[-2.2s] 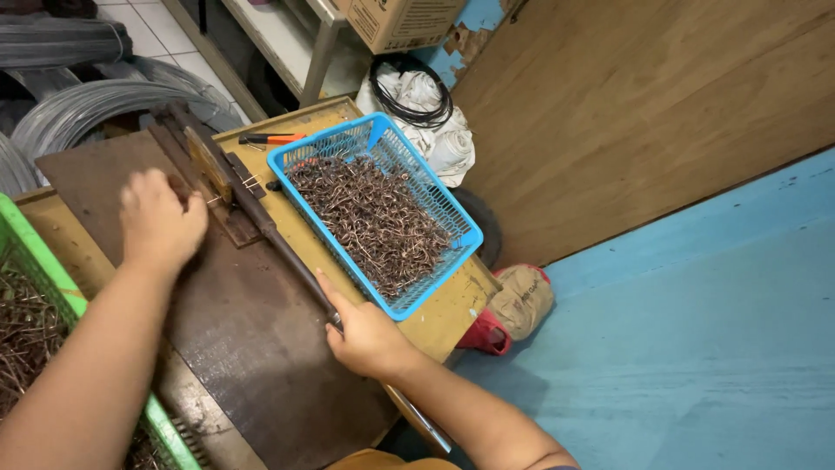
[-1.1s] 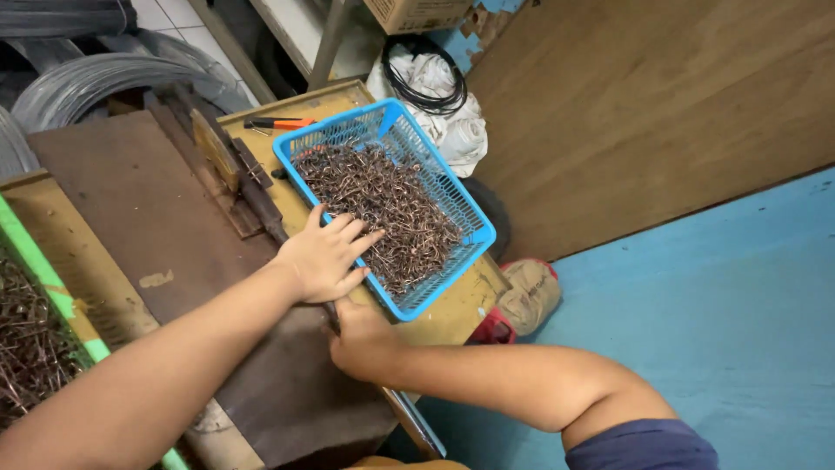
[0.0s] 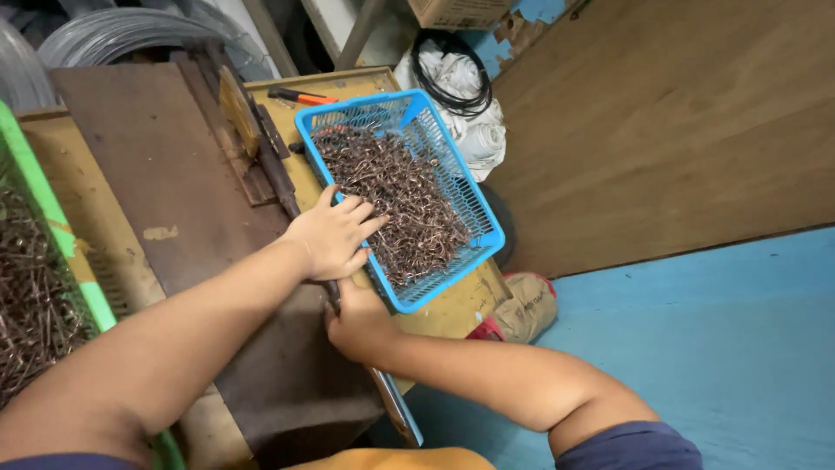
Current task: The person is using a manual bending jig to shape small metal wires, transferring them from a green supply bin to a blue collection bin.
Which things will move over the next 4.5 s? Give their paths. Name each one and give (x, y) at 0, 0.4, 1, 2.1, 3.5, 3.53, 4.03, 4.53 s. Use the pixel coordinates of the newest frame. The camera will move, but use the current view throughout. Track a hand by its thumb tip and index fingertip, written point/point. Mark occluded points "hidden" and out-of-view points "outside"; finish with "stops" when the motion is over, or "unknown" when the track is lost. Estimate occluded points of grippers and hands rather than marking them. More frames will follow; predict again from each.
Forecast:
left hand: (368, 254)/(384, 221) (366, 252)/(381, 222) (369, 254)/(380, 221) (214, 160)/(219, 161) (182, 297)/(171, 307) (196, 293)/(184, 303) (164, 307)/(128, 244) (106, 407)/(42, 347)
right hand: (318, 297)/(328, 285) (324, 305)/(326, 283) (323, 305)/(330, 286) (326, 310)/(333, 242) (324, 312)/(323, 261) stops

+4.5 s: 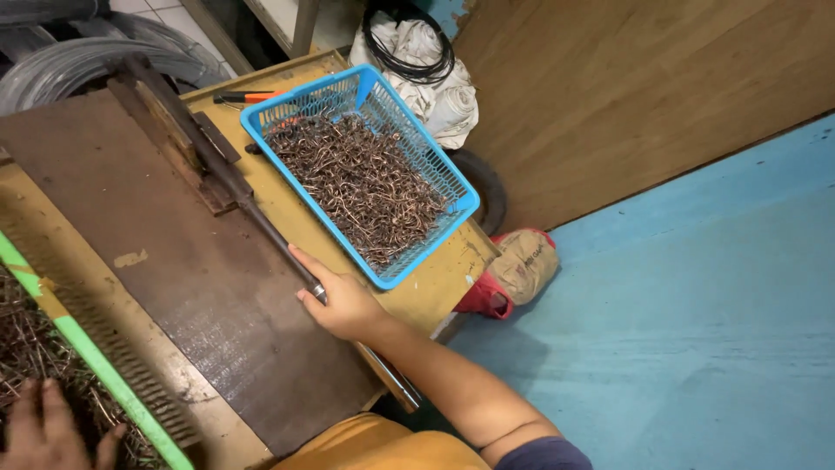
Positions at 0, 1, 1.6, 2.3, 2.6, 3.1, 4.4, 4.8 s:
left hand: (125, 422)/(49, 378) (148, 433)/(101, 396) (146, 432)/(102, 393) (148, 434)/(104, 394) (142, 423)/(103, 391) (97, 375)/(82, 380) (15, 340)/(21, 325) outside

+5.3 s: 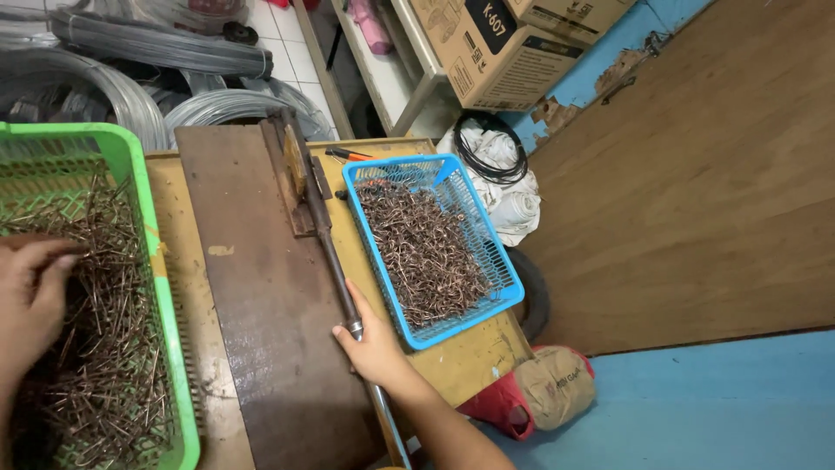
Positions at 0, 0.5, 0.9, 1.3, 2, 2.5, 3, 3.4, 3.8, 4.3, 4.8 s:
long metal lever of the bending jig: (335, 272) (337, 277) (342, 268) (357, 233) (349, 260) (346, 261) (342, 263) stops
small copper wire piece: (81, 252) (213, 256) (270, 200) (288, 194) (300, 192) stops
left hand: (67, 253)/(82, 243) (200, 264)/(201, 255) (258, 211)/(256, 210) (280, 197)/(274, 199) (287, 188)/(283, 188) (282, 193)/(276, 189) (289, 197)/(284, 193) stops
right hand: (337, 329)/(346, 277) (339, 335)/(346, 280) (342, 329)/(351, 271) (360, 294)/(364, 228) (352, 318)/(355, 259) (347, 319)/(353, 262) stops

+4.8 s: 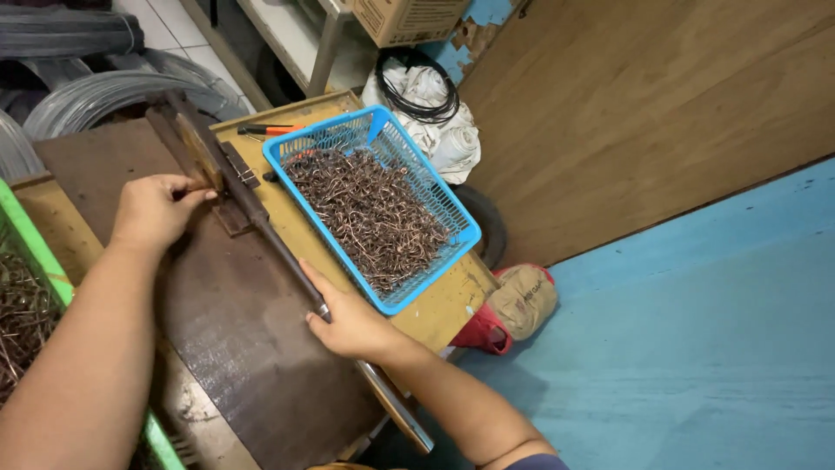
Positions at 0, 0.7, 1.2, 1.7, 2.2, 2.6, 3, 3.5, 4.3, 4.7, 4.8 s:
long metal lever of the bending jig: (290, 261) (294, 261) (293, 260) (286, 262) (289, 261) (292, 265) (296, 268) (296, 271) (296, 222) (292, 249) (293, 256)
small copper wire piece: (223, 188) (218, 188) hidden hidden hidden hidden hidden hidden (219, 199) (190, 236) hidden
left hand: (213, 192)/(205, 188) (356, 245)/(353, 212) (356, 248)/(354, 217) (362, 266)/(363, 226) (361, 260)/(363, 220) (356, 261)/(359, 227) (357, 262)/(358, 226) (301, 227)/(298, 213) (207, 197)/(214, 203) (180, 239)/(181, 243) (166, 258)/(167, 263)
right hand: (309, 315)/(302, 257) (295, 322)/(308, 266) (304, 308)/(309, 267) (308, 307)/(310, 289) (311, 310)/(307, 283) (307, 307)/(315, 287) (302, 309)/(314, 300) (303, 314)/(307, 272) (309, 260)/(294, 203) (317, 306)/(304, 253) (315, 311)/(306, 261)

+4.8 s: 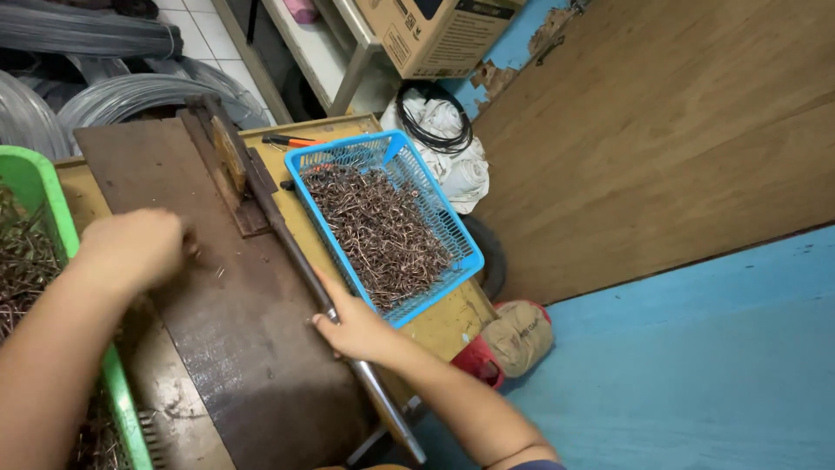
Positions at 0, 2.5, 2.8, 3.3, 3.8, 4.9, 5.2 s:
right hand: (316, 318)/(313, 268) (306, 322)/(302, 267) (307, 323)/(302, 267) (304, 323)/(300, 267) (303, 318)/(299, 266) (307, 325)/(308, 265) (316, 310)/(310, 244)

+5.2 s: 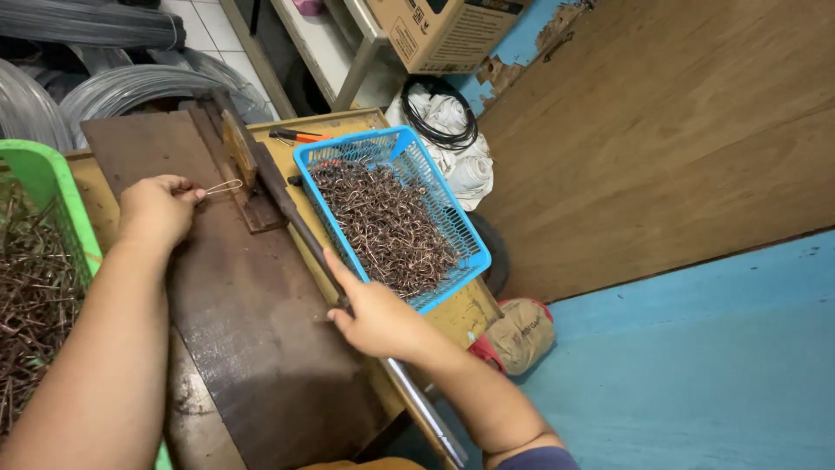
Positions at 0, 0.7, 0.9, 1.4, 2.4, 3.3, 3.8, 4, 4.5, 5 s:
long metal lever of the bending jig: (313, 248) (310, 237) (310, 234) (309, 255) (303, 264) stops
small copper wire piece: (222, 188) (224, 184) (234, 180) (243, 181) (243, 181) (242, 178) (242, 178) (242, 178) (242, 178) hidden
left hand: (203, 191)/(195, 188) (206, 187)/(197, 182) (220, 185)/(216, 181) (227, 189)/(229, 184) (228, 186)/(229, 179) (376, 280)/(373, 232) (358, 270)/(359, 230) (363, 273)/(364, 247) (367, 261)/(372, 233) (367, 267)/(374, 232)
right hand: (329, 314)/(323, 247) (330, 302)/(324, 238) (328, 297)/(325, 233) (325, 317)/(318, 250) (319, 322)/(312, 262) (303, 306)/(317, 309) (313, 317)/(319, 268) (312, 315)/(314, 277) (302, 316)/(314, 287) (305, 297)/(318, 296)

